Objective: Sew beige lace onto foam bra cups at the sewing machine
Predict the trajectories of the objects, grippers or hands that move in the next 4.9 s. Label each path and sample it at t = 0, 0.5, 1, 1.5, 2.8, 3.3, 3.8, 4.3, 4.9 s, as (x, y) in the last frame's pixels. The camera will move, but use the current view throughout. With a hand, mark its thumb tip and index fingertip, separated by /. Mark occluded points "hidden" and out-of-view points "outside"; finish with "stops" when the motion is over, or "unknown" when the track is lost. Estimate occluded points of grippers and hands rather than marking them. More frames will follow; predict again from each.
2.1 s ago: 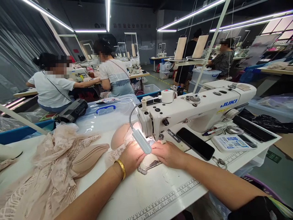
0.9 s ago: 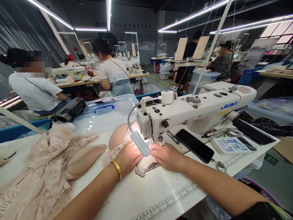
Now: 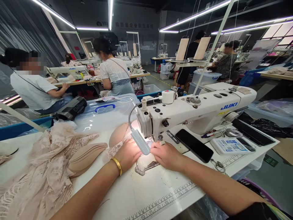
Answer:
lace-covered beige bra cup: (131, 148) (127, 148) (123, 176) outside (141, 199) (133, 195) (155, 181) (160, 172) (161, 172)
left hand: (142, 150)/(143, 154) (137, 148)/(140, 151) (106, 179)/(110, 166) (112, 199)/(124, 184) (135, 185)/(138, 172) (130, 219)/(145, 195) (136, 185)/(144, 193) (146, 179)/(159, 180) (145, 180)/(159, 180)
right hand: (158, 153)/(155, 157) (154, 154)/(152, 159) (138, 176)/(139, 158) outside/(134, 195) (149, 195)/(151, 164) (152, 206)/(148, 166) (156, 154)/(151, 162) (158, 151)/(151, 154) (159, 150)/(152, 153)

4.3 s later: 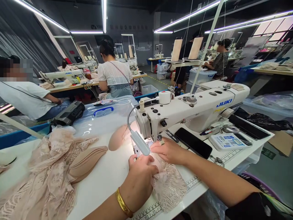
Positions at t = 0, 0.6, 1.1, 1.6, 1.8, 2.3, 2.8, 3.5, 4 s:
lace-covered beige bra cup: (161, 172) (162, 172) (158, 170) (154, 169) (153, 167) (150, 161) (146, 159) stops
left hand: (148, 180)/(161, 180) (147, 181)/(160, 180) (140, 170)/(152, 172) (137, 169)/(146, 169) (138, 166)/(144, 167) (137, 161)/(142, 161) (139, 161)/(143, 161) (139, 183)/(146, 168) (135, 165)/(145, 166)
right hand: (158, 151)/(152, 155) (159, 150)/(152, 153) (160, 150)/(154, 153) (159, 155)/(162, 161) (161, 153)/(163, 158) (160, 145)/(156, 147) (157, 157)/(152, 154) (161, 154)/(158, 156) (158, 153)/(155, 157)

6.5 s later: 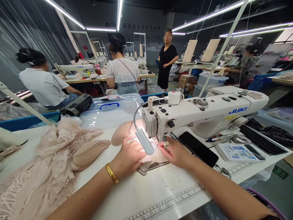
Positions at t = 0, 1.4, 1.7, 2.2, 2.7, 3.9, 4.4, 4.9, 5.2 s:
lace-covered beige bra cup: (144, 150) (138, 143) (138, 138) (131, 152) (141, 153) outside hidden hidden hidden
metal thread snips: (174, 136) (174, 136) (174, 136) (174, 136) (174, 136) (174, 136) (174, 136) (173, 134) (169, 140)
beige lace piece: hidden hidden hidden hidden hidden hidden (28, 159) (96, 169) (129, 175)
left hand: (140, 158)/(149, 156) (139, 133)/(140, 136) (137, 114)/(133, 117) (124, 158)/(127, 156) (145, 155)/(151, 156) outside (26, 140)/(27, 143) (106, 154)/(109, 148) (122, 179)/(121, 141)
right hand: (161, 147)/(159, 149) (160, 149)/(157, 154) (159, 150)/(157, 155) (159, 150)/(156, 152) (160, 149)/(155, 150) outside unknown

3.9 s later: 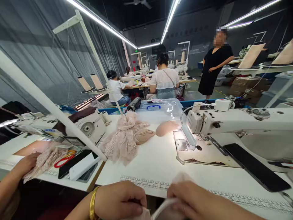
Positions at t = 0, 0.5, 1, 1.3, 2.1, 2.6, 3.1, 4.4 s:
metal thread snips: (217, 145) (217, 145) (215, 140) (209, 144) (184, 154) (199, 157) (214, 160) (234, 166)
beige lace piece: hidden (122, 125) (153, 141) (175, 150) (169, 149) (173, 149) (169, 153) (175, 163)
beige mesh lace piece: hidden hidden hidden (155, 167) (152, 172) (153, 175) (141, 159) (139, 156)
left hand: (142, 214)/(146, 217) (124, 116)/(123, 117) (160, 133)/(160, 131) (175, 146)/(169, 128) (168, 155)/(168, 138) (176, 160)/(174, 138) (138, 131)/(138, 122) (175, 149)/(172, 149)

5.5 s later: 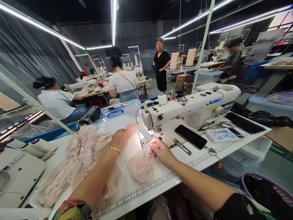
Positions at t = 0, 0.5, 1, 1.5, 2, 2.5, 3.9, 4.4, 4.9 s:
beige lace piece: (141, 165) (143, 165) (143, 170) (130, 141) (139, 142) (142, 143) (143, 141) (142, 142) (140, 139)
beige foam bra cup: (131, 130) (130, 151) (142, 170) (130, 143) (141, 143) (143, 142) (144, 140) (143, 141) (141, 139)
left hand: (129, 134)/(127, 133) (132, 142)/(132, 147) (151, 183)/(153, 150) (131, 156)/(131, 162) (144, 150)/(145, 155) (149, 147)/(152, 147) (149, 142)/(149, 145) (147, 143)/(151, 146) (141, 140)/(147, 139)
right hand: (150, 143)/(150, 146) (156, 140)/(154, 144) (151, 174)/(142, 168) (145, 151)/(140, 153) (158, 144)/(155, 149) (157, 144)/(155, 147) (161, 143)/(159, 146) (161, 144)/(159, 148) (160, 144)/(161, 148)

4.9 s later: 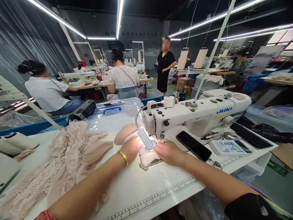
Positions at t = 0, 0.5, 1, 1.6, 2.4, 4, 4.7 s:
beige lace piece: (137, 144) (137, 167) (141, 187) (143, 194) (146, 188) (143, 176) (158, 207)
beige foam bra cup: (139, 145) (139, 168) (143, 194) (146, 197) (149, 191) (147, 177) (158, 206)
left hand: (139, 144)/(145, 144) (139, 183)/(147, 179) (143, 202)/(148, 189) (128, 171)/(147, 171) (140, 171)/(142, 169) (138, 163)/(143, 160) outside
right hand: (160, 151)/(161, 156) (144, 178)/(143, 163) (150, 162)/(146, 173) (149, 195)/(152, 154) (149, 161)/(153, 167) (156, 177)/(157, 156) (159, 179)/(154, 174)

